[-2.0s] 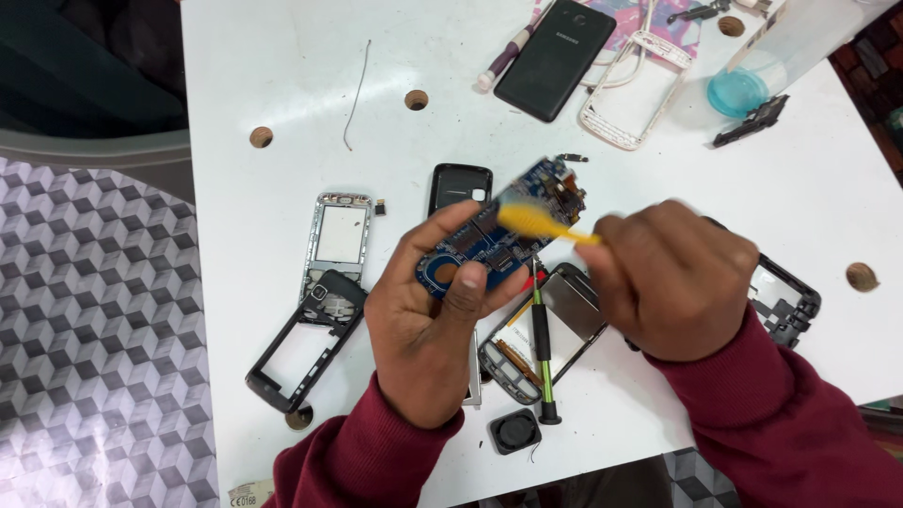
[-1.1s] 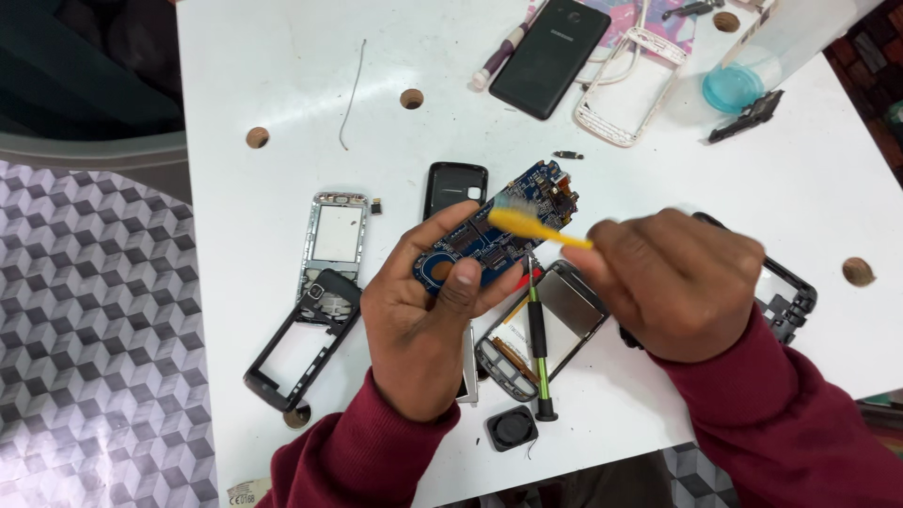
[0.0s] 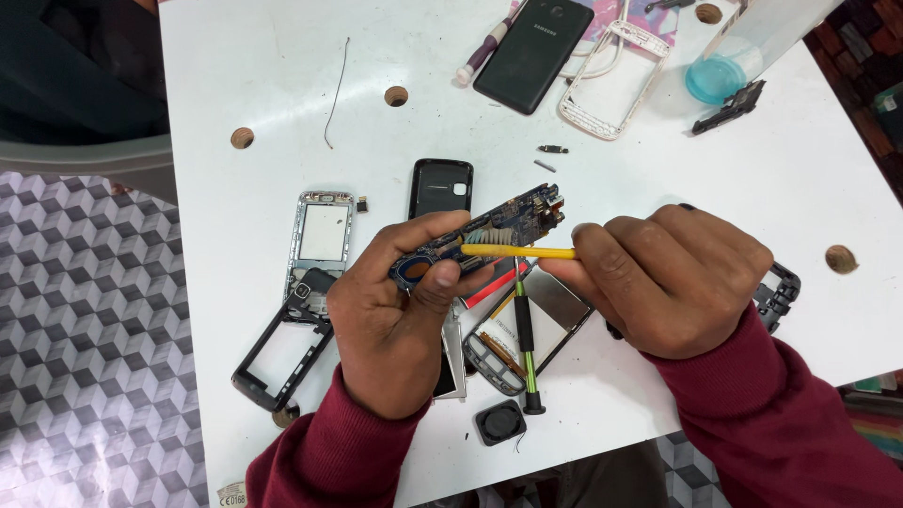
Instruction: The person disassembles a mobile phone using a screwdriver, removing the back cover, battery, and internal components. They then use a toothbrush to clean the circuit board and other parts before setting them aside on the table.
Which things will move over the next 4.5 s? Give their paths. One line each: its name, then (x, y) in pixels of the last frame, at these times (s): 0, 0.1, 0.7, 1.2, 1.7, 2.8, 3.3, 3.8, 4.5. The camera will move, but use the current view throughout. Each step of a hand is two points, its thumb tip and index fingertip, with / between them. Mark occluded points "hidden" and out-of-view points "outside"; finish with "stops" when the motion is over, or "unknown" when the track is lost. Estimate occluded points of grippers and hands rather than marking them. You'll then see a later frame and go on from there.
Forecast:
blue phone circuit board: (480, 234) (481, 234) (485, 236) (490, 223) (491, 215) (492, 211) (487, 207) (489, 212) (471, 218)
yellow toothbrush: (562, 253) (563, 253) (567, 251) (580, 238) (578, 236) (574, 244) (575, 240) (575, 248) (612, 232)
left hand: (458, 259)/(460, 219) (458, 258)/(460, 221) (459, 256)/(461, 224) (447, 253)/(463, 226) (454, 254)/(463, 223) (456, 252)/(468, 222) (458, 252)/(470, 214) (459, 253)/(468, 218) (434, 247)/(443, 207)
right hand: (547, 264)/(589, 228) (545, 264)/(584, 223) (549, 253)/(593, 225) (566, 239)/(603, 212) (560, 239)/(606, 212) (553, 249)/(599, 218) (555, 241)/(603, 219) (554, 251)/(596, 227) (582, 225)/(623, 223)

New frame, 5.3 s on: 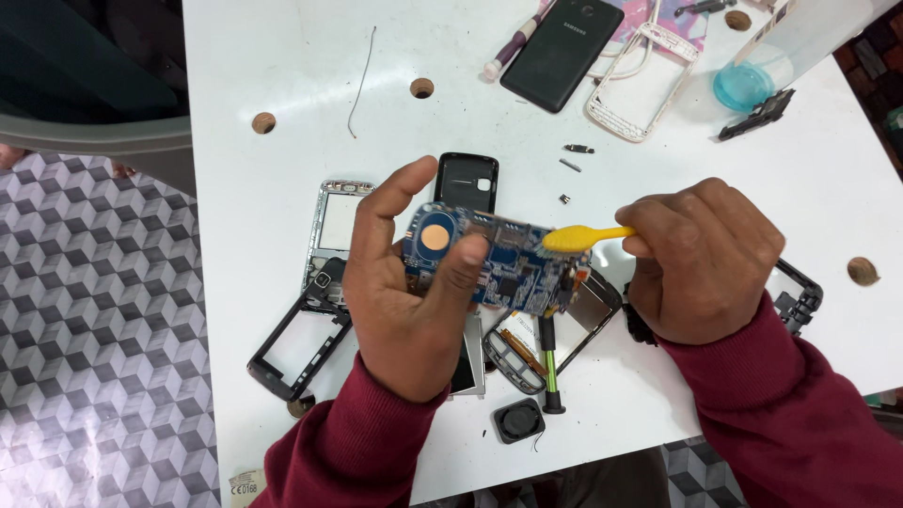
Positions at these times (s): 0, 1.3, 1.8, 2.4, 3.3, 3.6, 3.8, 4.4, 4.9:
blue phone circuit board: (497, 262) (478, 214) (495, 218) (488, 210) (490, 194) (486, 190) (483, 191) (478, 187) (484, 194)
yellow toothbrush: (621, 233) (553, 202) (529, 234) (562, 205) (586, 153) (576, 160) (582, 172) (622, 151) (591, 148)
left hand: (477, 239)/(430, 177) (427, 220)/(394, 167) (452, 236)/(474, 214) (481, 256)/(456, 160) (478, 241)/(422, 144) (470, 236)/(414, 144) (470, 234)/(419, 144) (462, 232)/(401, 140) (463, 240)/(400, 143)
right hand: (628, 206)/(638, 217) (548, 194)/(559, 191) (528, 230)/(546, 215) (566, 201)/(562, 200) (627, 143)/(572, 114) (615, 155)/(565, 111) (620, 160)/(564, 127) (645, 154)/(596, 106) (626, 162)/(577, 112)

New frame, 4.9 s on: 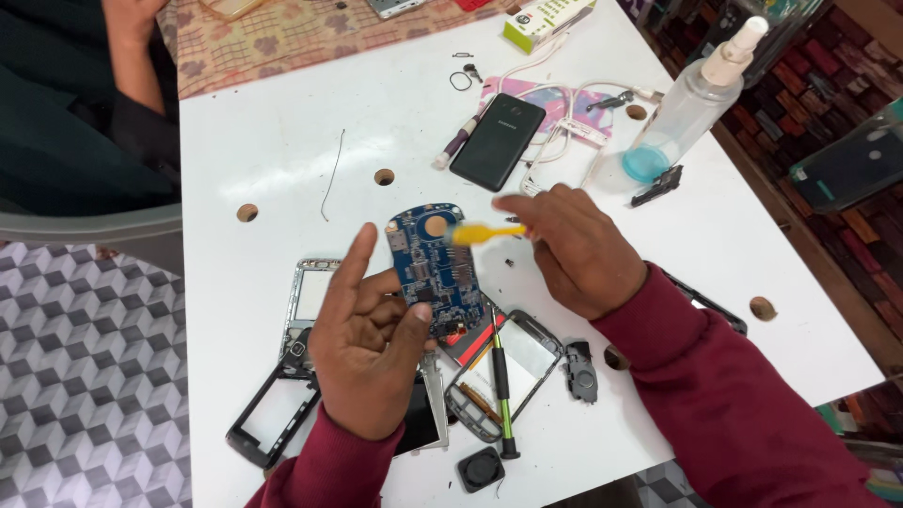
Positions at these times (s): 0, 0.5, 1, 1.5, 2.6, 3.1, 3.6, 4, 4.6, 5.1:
blue phone circuit board: (436, 271) (443, 271) (441, 269) (445, 270) (452, 266) (460, 271) (458, 268) (478, 295) (484, 292) (488, 297)
yellow toothbrush: (521, 230) (519, 220) (516, 217) (526, 213) (514, 244) (533, 216) (523, 242) (569, 228) (551, 302) (548, 309)
left hand: (420, 311)/(363, 232) (429, 310)/(392, 237) (429, 306)/(389, 238) (432, 307)/(396, 243) (437, 306)/(418, 258) (437, 310)/(421, 262) (435, 308)/(430, 267) (439, 310)/(458, 290) (455, 318)/(468, 302) (438, 318)/(460, 297)
right hand: (551, 240)/(506, 204) (533, 222)/(512, 205) (549, 206)/(509, 179) (557, 202)/(515, 168) (528, 222)/(511, 218) (540, 212)/(539, 199) (545, 217)/(530, 215) (551, 237)/(572, 225) (543, 287)/(534, 265) (545, 287)/(538, 280)

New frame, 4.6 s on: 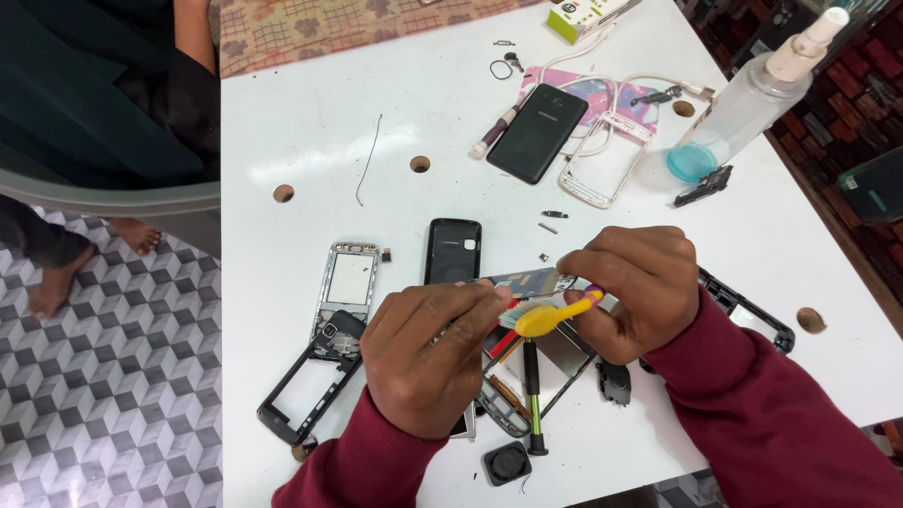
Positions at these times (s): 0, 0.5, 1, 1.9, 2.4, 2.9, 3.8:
blue phone circuit board: (516, 286) (521, 292) (513, 292) (499, 285) (500, 293) (504, 300) (502, 304)
yellow toothbrush: (586, 301) (582, 308) (591, 317) (594, 345) (589, 362) (594, 378) (594, 398)
left hand: (486, 312)/(501, 296) (468, 311)/(494, 291) (466, 308)/(489, 292) (464, 302)/(477, 303) stops
right hand: (578, 284)/(570, 261) (580, 285)/(573, 278) (578, 291)/(569, 276) (563, 308)/(564, 276) (552, 302)/(564, 283) (558, 307)/(568, 294) (556, 318)/(568, 306)

